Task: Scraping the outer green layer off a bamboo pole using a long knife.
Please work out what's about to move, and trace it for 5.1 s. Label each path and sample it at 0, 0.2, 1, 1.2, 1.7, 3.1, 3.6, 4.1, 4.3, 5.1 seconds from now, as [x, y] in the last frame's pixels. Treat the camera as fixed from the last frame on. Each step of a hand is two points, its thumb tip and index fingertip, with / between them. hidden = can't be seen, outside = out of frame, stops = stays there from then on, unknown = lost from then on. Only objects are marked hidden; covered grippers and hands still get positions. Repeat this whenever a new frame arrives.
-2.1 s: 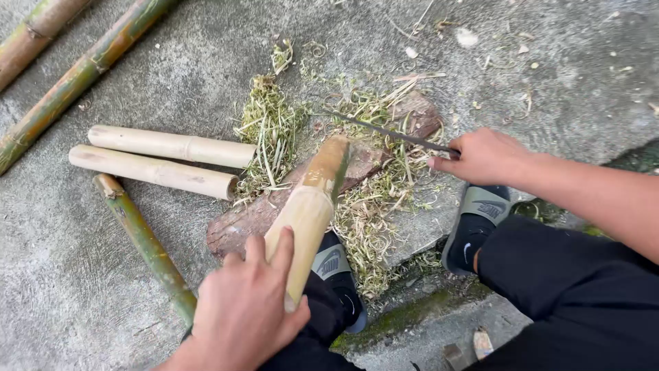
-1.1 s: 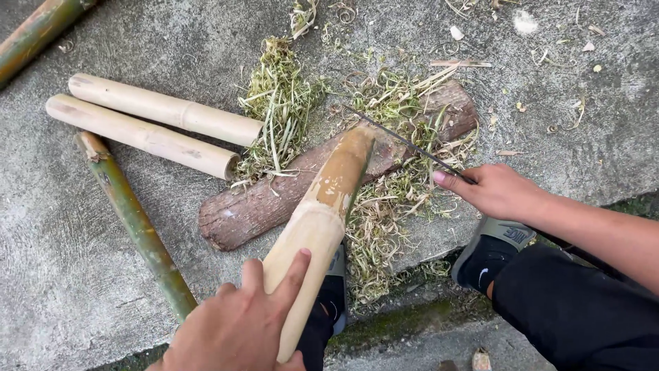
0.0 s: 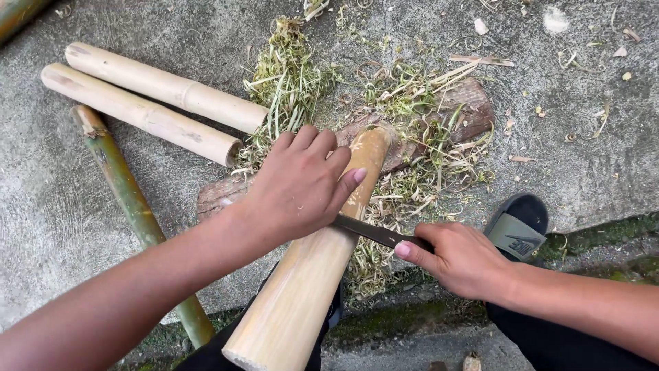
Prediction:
long knife with dark handle: [381, 236] [382, 235] [382, 229] [384, 228] [391, 232] [397, 220] [402, 208] [403, 193] [400, 189] [400, 159]
left hand: [361, 173]/[338, 167] [357, 181]/[335, 174] [357, 176]/[342, 170] [357, 172]/[345, 166] [359, 176]/[344, 173] [363, 170]/[357, 156] [377, 159]/[366, 157] [382, 148]/[368, 151] [381, 146]/[364, 150] [385, 122]/[375, 121]
right hand: [398, 248]/[425, 255] [399, 249]/[436, 259] [393, 249]/[435, 253] [394, 247]/[432, 251] [401, 246]/[432, 257] [402, 238]/[453, 248] [411, 224]/[451, 240] [408, 207]/[444, 225] [404, 201]/[439, 219] [403, 170]/[431, 191]

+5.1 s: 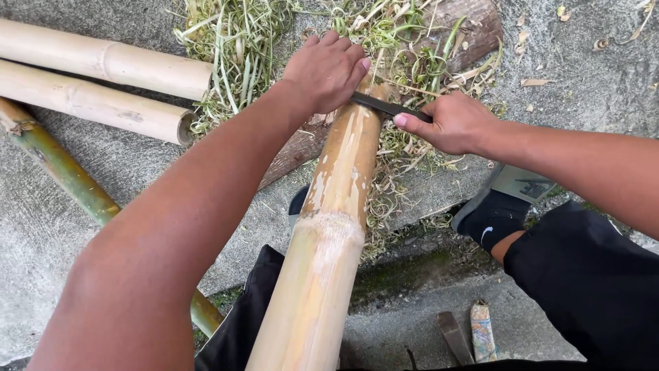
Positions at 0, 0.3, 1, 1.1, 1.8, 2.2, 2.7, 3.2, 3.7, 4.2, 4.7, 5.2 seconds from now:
long knife with dark handle: [391, 108] [392, 94] [403, 122] [409, 157] [399, 194] [400, 193] [402, 131] [402, 98] [409, 199] [406, 180] [408, 159] [409, 119]
left hand: [366, 63]/[354, 60] [363, 47]/[347, 45] [356, 75]/[350, 41] [362, 101]/[356, 59] [361, 140]/[351, 112] [366, 136]/[355, 115] [372, 87]/[353, 90] [370, 59]/[355, 48] [374, 147]/[361, 106] [377, 124]/[360, 92] [377, 108]/[362, 82] [391, 69]/[369, 65]
right hand: [396, 123]/[433, 140] [398, 108]/[438, 125] [411, 141]/[468, 160] [419, 176]/[476, 193] [406, 214]/[446, 220] [408, 211]/[446, 217] [408, 149]/[443, 162] [407, 112]/[444, 126] [419, 217]/[451, 223] [413, 198]/[442, 204] [413, 177]/[447, 186] [414, 135]/[451, 157]

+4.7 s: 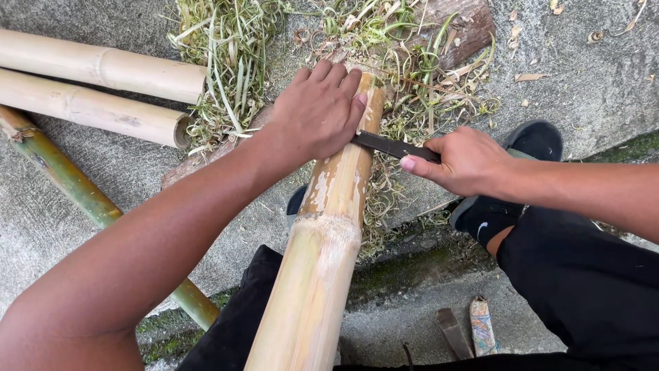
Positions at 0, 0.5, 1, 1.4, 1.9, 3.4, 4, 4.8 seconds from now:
long knife with dark handle: [397, 148] [400, 110] [400, 96] [400, 90] [393, 192] [395, 94] [397, 96] [386, 183]
left hand: [363, 98]/[349, 73] [378, 60]/[358, 57] [381, 51]/[360, 48] [376, 40]/[354, 38] [351, 136]/[338, 106] [367, 50]/[350, 49] [359, 58]/[344, 33] [338, 134]/[329, 105]
right hand: [403, 166]/[439, 175] [405, 126]/[444, 147] [407, 108]/[440, 127] [407, 99]/[445, 116] [400, 209]/[440, 220] [405, 109]/[445, 129] [406, 108]/[445, 128] [399, 203]/[441, 210]

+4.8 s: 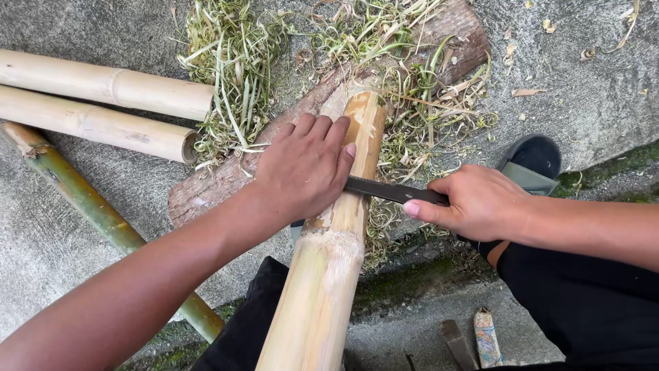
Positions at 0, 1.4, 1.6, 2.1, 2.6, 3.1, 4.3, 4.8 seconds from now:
partly scraped bamboo section: [331, 239] [331, 239] [331, 239] [344, 233] [336, 233] [364, 243] [360, 272] [353, 276]
long knife with dark handle: [394, 193] [401, 102] [403, 96] [403, 82] [463, 104] hidden [520, 270] [525, 231]
left hand: [350, 147]/[341, 120] [369, 70]/[354, 65] [371, 64]/[354, 59] [352, 327]/[296, 198] outside/[302, 299] [378, 345]/[331, 278] outside/[328, 351] outside/[279, 355]
right hand: [407, 211]/[446, 219] [410, 112]/[442, 124] [410, 108]/[441, 117] [419, 91]/[461, 110] [538, 148]/[550, 118] unknown

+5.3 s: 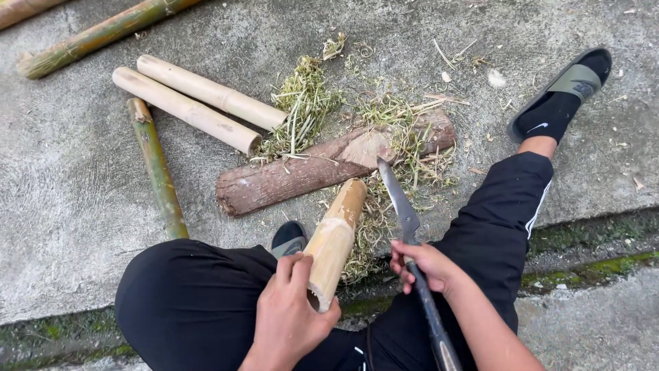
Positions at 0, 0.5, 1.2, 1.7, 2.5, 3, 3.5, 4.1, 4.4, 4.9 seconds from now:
partly scraped bamboo section: [332, 242] [334, 261] [335, 256] [318, 276] [328, 263] [343, 276] [348, 284] [354, 291] [362, 288] [373, 300]
long knife with dark handle: [410, 232] [365, 130] [360, 132] [369, 163] [532, 165] [429, 275] [431, 279] [434, 279] [438, 271] [430, 271]
short brown log: [335, 163] [327, 166] [325, 170] [323, 190] [332, 191] stops
left hand: [332, 301]/[309, 258] [330, 312]/[301, 283] [301, 292]/[298, 274] [269, 308]/[269, 289] [327, 318]/[308, 279] [359, 344]/[341, 305] [346, 349]/[361, 326] [346, 353]/[357, 350] [352, 341]/[364, 331] outside
right hand: [394, 247]/[397, 259] [354, 139]/[360, 144] [358, 141]/[351, 140] [367, 176]/[359, 172] [497, 186]/[478, 186] [433, 293]/[424, 324] [442, 293]/[431, 329] [444, 283]/[432, 320] [448, 268]/[434, 303] [438, 270]/[432, 306]

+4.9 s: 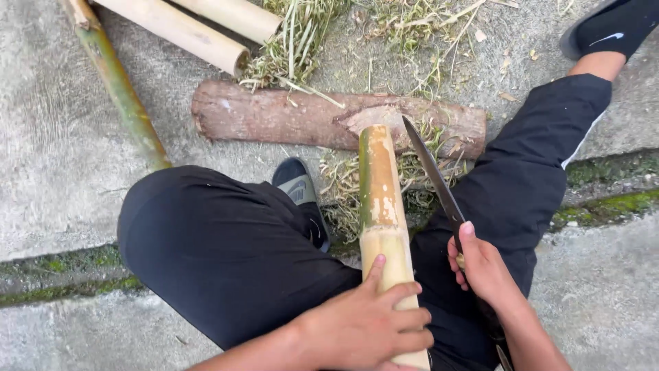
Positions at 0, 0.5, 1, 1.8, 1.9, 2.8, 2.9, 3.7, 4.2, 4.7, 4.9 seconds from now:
partly scraped bamboo section: [385, 242] [376, 247] [377, 228] stops
long knife with dark handle: [456, 218] [461, 249] [442, 218] [411, 211] [411, 211] [442, 226] [475, 208] [564, 202] [560, 222] [474, 233] [447, 254]
left hand: outside/[424, 341] outside/[418, 353] [378, 249]/[382, 208] [365, 176]/[347, 149] [363, 175]/[343, 148] [193, 316]/[186, 323] [199, 313]/[187, 332] [255, 310]/[232, 322] [192, 235]/[151, 244] [126, 222]/[93, 189] [342, 222]/[326, 202]
right hand: [467, 220]/[452, 253] [473, 271]/[460, 297] [446, 228]/[459, 226] [420, 226]/[453, 221] [419, 227]/[453, 223] [441, 237]/[461, 253] [470, 222]/[486, 241] [525, 224]/[542, 244] [528, 238]/[530, 261] [480, 241]/[507, 257] [456, 261]/[495, 258]

